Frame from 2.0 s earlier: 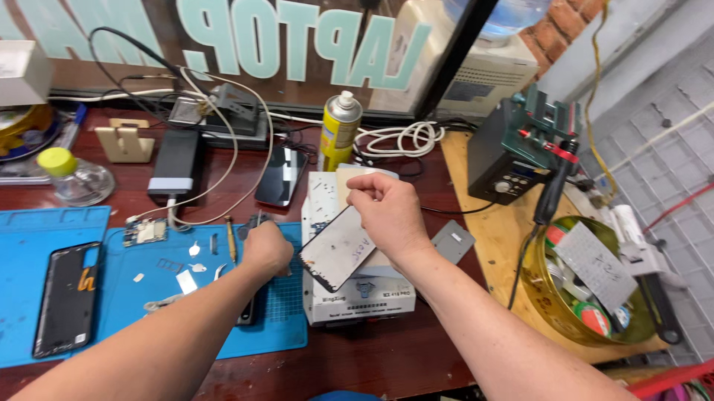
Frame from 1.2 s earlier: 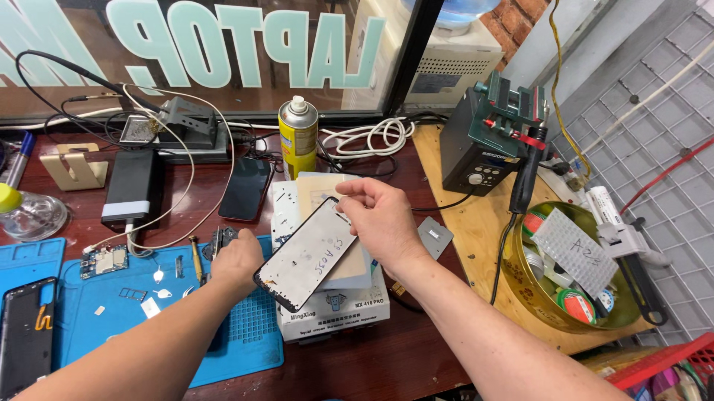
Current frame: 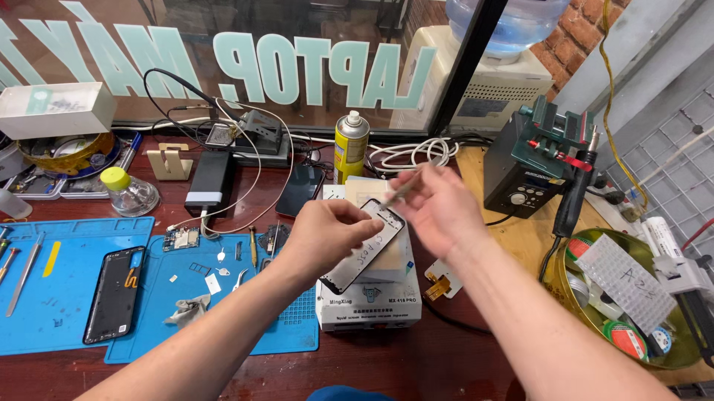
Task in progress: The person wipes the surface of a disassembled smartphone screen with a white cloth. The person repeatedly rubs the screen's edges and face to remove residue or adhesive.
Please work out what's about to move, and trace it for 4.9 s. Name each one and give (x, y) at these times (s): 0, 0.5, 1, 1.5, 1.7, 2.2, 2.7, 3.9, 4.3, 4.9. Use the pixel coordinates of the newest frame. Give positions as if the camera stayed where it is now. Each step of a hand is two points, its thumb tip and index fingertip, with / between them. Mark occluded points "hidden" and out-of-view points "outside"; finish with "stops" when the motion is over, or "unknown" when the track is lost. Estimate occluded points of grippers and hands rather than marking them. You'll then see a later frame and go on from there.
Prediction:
phone screen frame with silver plate: (363, 246) (366, 243) (367, 242) (365, 244) (363, 243) (363, 243) (362, 244) (367, 243) (367, 242) (345, 257)
flat metal pry tool: (402, 188) (406, 219) (406, 217) (397, 213) (396, 213) (388, 208) (380, 202) (403, 217) (314, 220) (203, 223)
left hand: (375, 224)/(367, 227) (395, 242)/(362, 208) (396, 242)/(364, 211) (394, 243)/(364, 211) (393, 244)/(363, 212) (390, 240)/(362, 215) (390, 242)/(362, 215) (393, 241)/(363, 215) (396, 240)/(361, 206) (212, 231)/(215, 237)
right hand: (428, 165)/(420, 168) (413, 228)/(412, 221) (409, 225)/(407, 220) (398, 218)/(397, 213) (400, 218)/(399, 213) (395, 214)/(391, 212) (390, 208)/(385, 205) (410, 225)/(408, 223) (421, 206)/(422, 204) (326, 200)/(322, 189)

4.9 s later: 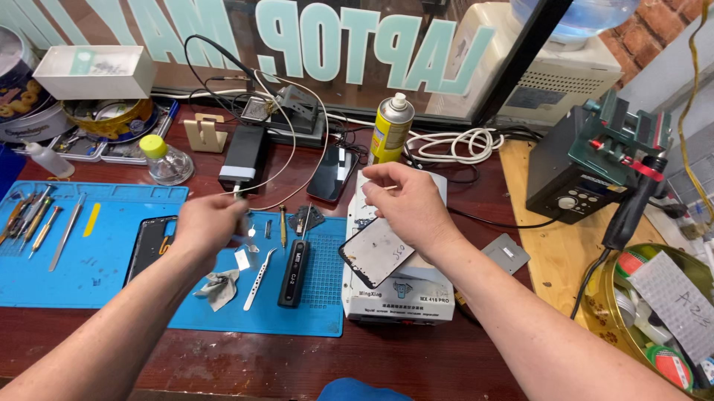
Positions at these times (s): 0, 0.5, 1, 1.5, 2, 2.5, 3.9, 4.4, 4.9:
phone screen frame with silver plate: (380, 250) (380, 250) (380, 250) (404, 234) (409, 235) (404, 235) (393, 246) (393, 241) (400, 240)
flat metal pry tool: (238, 198) (229, 219) (217, 244) (203, 275) stops
crumpled white cloth: (218, 288) (225, 275) (376, 192) (421, 193) (424, 196) (417, 194) (409, 195) (412, 204) (421, 199)
left hand: (245, 207)/(248, 213) (226, 280)/(216, 273) (364, 186)/(371, 193) (428, 234)/(400, 210) (434, 233)/(406, 209) (434, 231)/(402, 210) (420, 240)/(398, 203) (421, 240)/(397, 206) (431, 242)/(403, 205)
right hand: (368, 188)/(363, 175) (367, 188)/(363, 180) (386, 195)/(380, 188) (422, 185)/(424, 179) (422, 189)/(423, 187) (423, 190)/(423, 190) (413, 187)/(414, 187) (419, 196)/(422, 195) (418, 193)/(422, 192)

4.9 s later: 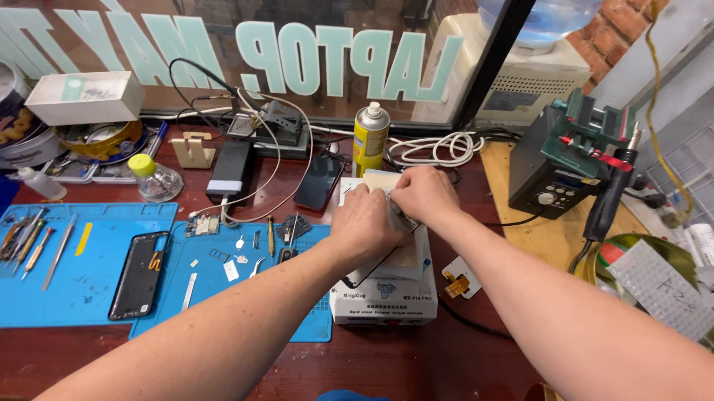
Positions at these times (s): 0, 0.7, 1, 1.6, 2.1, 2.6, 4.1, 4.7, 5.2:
phone screen frame with silver plate: (379, 242) (378, 238) (369, 236) (389, 219) (381, 229) (377, 229) (377, 224) stops
crumpled white cloth: (394, 200) (433, 236) (426, 255) (443, 259) (437, 217) (364, 190) (405, 221) (409, 223) (419, 228)
left hand: (407, 242)/(380, 208) (407, 245)/(379, 207) (394, 243)/(372, 212) (359, 207)/(365, 210) (355, 223)/(330, 213) (397, 263)/(378, 239) (395, 262)/(379, 225) stops
right hand: (396, 197)/(400, 195) (430, 220)/(431, 223) (425, 244)/(424, 246) (438, 239)/(435, 234) (438, 212)/(438, 208) (371, 186)/(373, 185) (409, 219)/(411, 216) (415, 222)/(418, 219) (423, 229)/(426, 227)

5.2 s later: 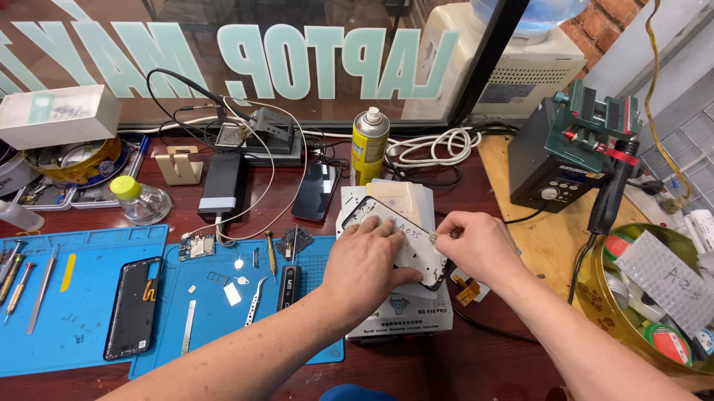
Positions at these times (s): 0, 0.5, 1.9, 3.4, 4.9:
crumpled white cloth: (433, 238) (431, 240) (366, 115) (413, 224) (416, 228)
left hand: (416, 282)/(395, 241) (417, 284)/(396, 244) (404, 278)/(393, 254) stops
right hand: (438, 240)/(440, 237) (434, 243)/(436, 237) (373, 114)/(370, 114) (417, 222)/(421, 221) (419, 225)/(422, 223)

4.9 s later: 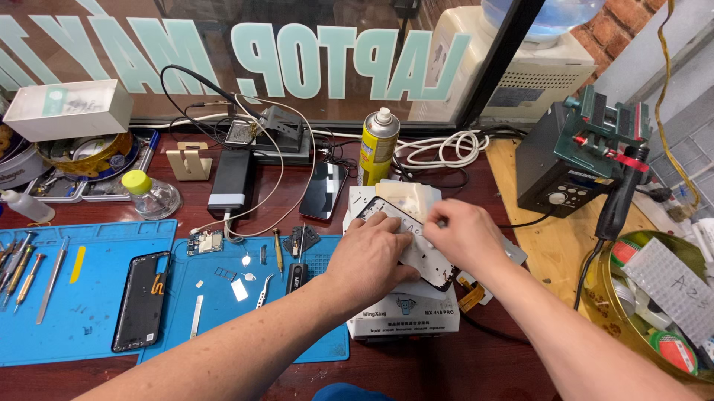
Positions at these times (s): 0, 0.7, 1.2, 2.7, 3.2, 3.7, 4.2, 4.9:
crumpled white cloth: (425, 228) (459, 254) (460, 254) (387, 195) (480, 248) (456, 268) (460, 282) (461, 262)
left hand: (413, 280)/(403, 253) (414, 280)/(405, 246) (412, 277)/(404, 244) (413, 279)/(404, 248) (412, 280)/(395, 251) (412, 279)/(401, 245) (415, 279)/(406, 243) (408, 283)/(424, 236)
right hand: (428, 225)/(431, 223) (465, 253)/(468, 253) (456, 245)/(458, 246) (393, 196)/(396, 189) (479, 244)/(481, 245) (456, 259)/(461, 263) (464, 273)/(467, 276) (465, 255)/(462, 259)

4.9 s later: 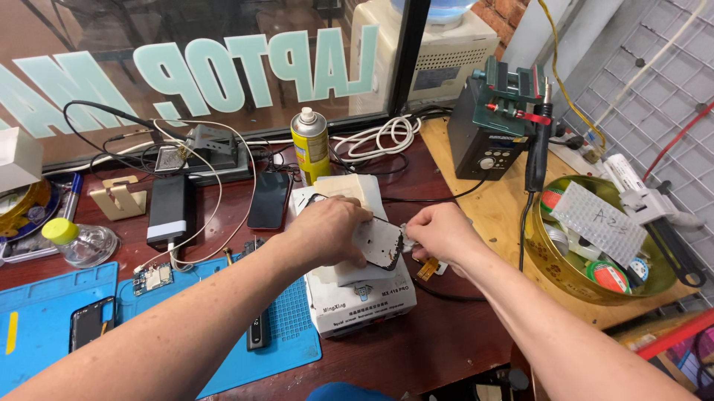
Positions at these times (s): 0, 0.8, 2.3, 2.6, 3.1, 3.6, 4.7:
crumpled white cloth: (407, 238) (405, 235) (387, 202) (355, 189) (362, 226) (378, 252) (380, 257)
left hand: (357, 270)/(366, 221) (358, 268)/(368, 219) (330, 226)/(306, 218) (362, 248)/(344, 200) (363, 260)/(349, 215) stops
right hand: (410, 232)/(408, 236) (409, 224)/(409, 228) (386, 198)/(388, 191) (355, 187)/(359, 183) (365, 218)/(372, 218) (380, 241)/(385, 242) (381, 254)/(389, 253)

